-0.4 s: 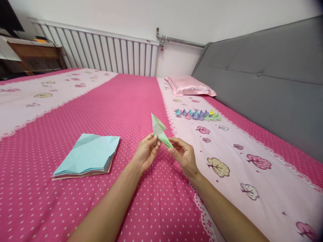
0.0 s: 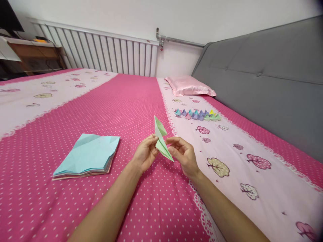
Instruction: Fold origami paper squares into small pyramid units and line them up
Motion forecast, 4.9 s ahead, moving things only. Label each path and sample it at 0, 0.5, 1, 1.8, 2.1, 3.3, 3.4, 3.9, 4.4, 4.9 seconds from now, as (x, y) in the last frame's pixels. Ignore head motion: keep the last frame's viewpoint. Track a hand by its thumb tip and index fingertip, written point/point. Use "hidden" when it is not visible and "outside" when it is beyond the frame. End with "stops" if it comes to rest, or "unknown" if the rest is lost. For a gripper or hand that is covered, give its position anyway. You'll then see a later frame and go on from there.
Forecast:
light green origami paper: (161, 139) (163, 142) (165, 142) (173, 147) (171, 149) (152, 131) (151, 132) (155, 133) (160, 135) (159, 132)
left hand: (159, 139)/(159, 137) (160, 141)/(161, 139) (162, 141)/(163, 136) (171, 150)/(172, 140) (170, 148)/(172, 150) (157, 133)/(160, 129) (153, 132)/(156, 129) (159, 137)/(163, 135) (168, 143)/(172, 142) (161, 138)/(161, 140)
right hand: (169, 148)/(167, 140) (168, 150)/(169, 139) (171, 145)/(172, 137) (176, 140)/(177, 134) (179, 137)/(177, 135) (165, 149)/(165, 135) (165, 151)/(163, 136) (170, 145)/(167, 144) (172, 143)/(176, 142) (173, 140)/(175, 138)

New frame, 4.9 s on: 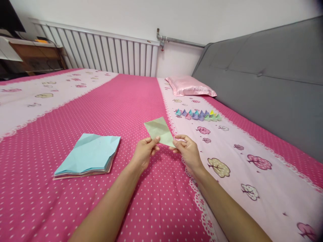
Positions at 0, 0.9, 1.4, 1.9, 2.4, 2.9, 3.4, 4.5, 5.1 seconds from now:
light green origami paper: (160, 132) (172, 139) (170, 133) (170, 133) (169, 136) (164, 129) (163, 130) (162, 129) (173, 141)
left hand: (161, 137)/(162, 140) (168, 147)/(171, 136) (168, 144)/(170, 141) (170, 143)/(158, 123) (171, 144)/(170, 141) (162, 136)/(161, 140) (158, 134)/(158, 137) (158, 134)/(158, 137) (166, 139)/(166, 144)
right hand: (174, 140)/(176, 138) (171, 145)/(170, 140) (173, 141)/(171, 141) (175, 140)/(182, 134) (176, 140)/(179, 135) (182, 136)/(177, 135) (182, 137)/(180, 141) (205, 130)/(186, 126) (183, 139)/(181, 129)

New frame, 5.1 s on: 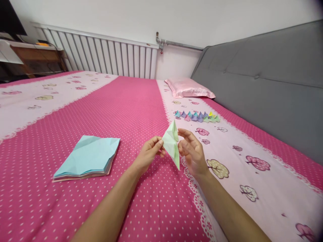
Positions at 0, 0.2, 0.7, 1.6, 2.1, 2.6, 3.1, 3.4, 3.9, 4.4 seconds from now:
light green origami paper: (172, 143) (173, 145) (174, 147) (175, 149) (176, 149) (176, 151) (175, 151) (170, 151) (166, 156) (164, 160)
left hand: (165, 141)/(166, 146) (167, 143)/(167, 147) (167, 143)/(167, 149) (168, 144)/(168, 149) (168, 144)/(168, 149) (172, 144)/(174, 146) (177, 153)/(180, 139) (166, 149)/(171, 140) (163, 151)/(168, 145) (165, 160)/(160, 148)
right hand: (181, 141)/(180, 131) (179, 143)/(179, 131) (181, 141)/(180, 132) (181, 139)/(179, 133) (180, 140)/(178, 134) (168, 150)/(172, 136) (175, 147)/(172, 139) (174, 148)/(168, 142) (168, 153)/(166, 149) (167, 160)/(163, 148)

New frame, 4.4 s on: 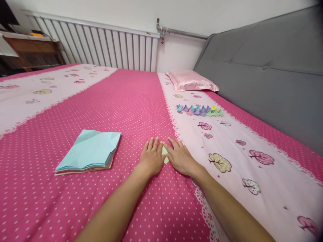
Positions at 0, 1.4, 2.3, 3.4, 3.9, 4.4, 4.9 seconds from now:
light green origami paper: (165, 154) (165, 152) (164, 152) (164, 151) (164, 152) (164, 152) (167, 139)
left hand: (166, 154)/(161, 143) (155, 154)/(163, 153) (157, 152)/(161, 156) (160, 151)/(160, 149) (154, 152)/(160, 150) (151, 154)/(160, 151) unknown
right hand: (168, 154)/(164, 142) (175, 152)/(171, 149) (173, 155)/(166, 154) (167, 151)/(166, 149) (175, 151)/(167, 148) (175, 152)/(164, 145) (171, 142)/(168, 144)

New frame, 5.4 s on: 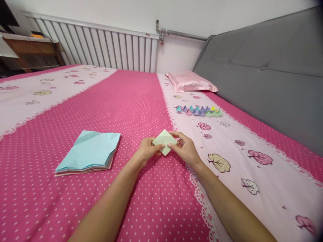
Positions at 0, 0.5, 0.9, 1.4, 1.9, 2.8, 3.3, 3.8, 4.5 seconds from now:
light green origami paper: (165, 142) (165, 142) (165, 141) (168, 139) (168, 140) (168, 157) (168, 198) (169, 210) (169, 207)
left hand: (169, 145)/(167, 144) (168, 146)/(167, 145) (168, 146)/(168, 144) (171, 150)/(173, 144) (169, 144)/(170, 146) (164, 157)/(158, 147) (145, 200)/(145, 185) outside/(170, 208) (166, 237)/(166, 201)
right hand: (169, 144)/(169, 132) (171, 143)/(170, 135) (173, 144)/(169, 142) (170, 143)/(173, 139) (170, 143)/(174, 131) (169, 158)/(173, 145) (173, 204)/(175, 176) (176, 209)/(169, 189) (172, 231)/(166, 198)

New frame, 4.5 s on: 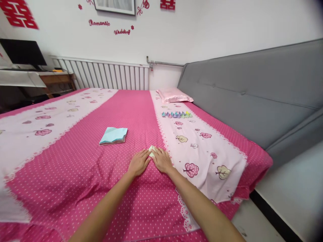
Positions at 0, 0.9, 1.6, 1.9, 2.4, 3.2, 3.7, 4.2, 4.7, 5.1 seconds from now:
light green origami paper: (152, 151) (149, 151) (150, 150) (149, 150) (150, 151) (151, 150) (153, 151) (153, 132) (160, 125) (159, 127)
right hand: (152, 156)/(151, 149) (151, 157)/(149, 150) (151, 157)/(149, 150) (150, 157)/(149, 150) (151, 157)/(149, 151) (152, 155)/(150, 150) (158, 152)/(159, 144) (157, 132)/(156, 127) (165, 125)/(166, 122) (163, 128)/(162, 125)

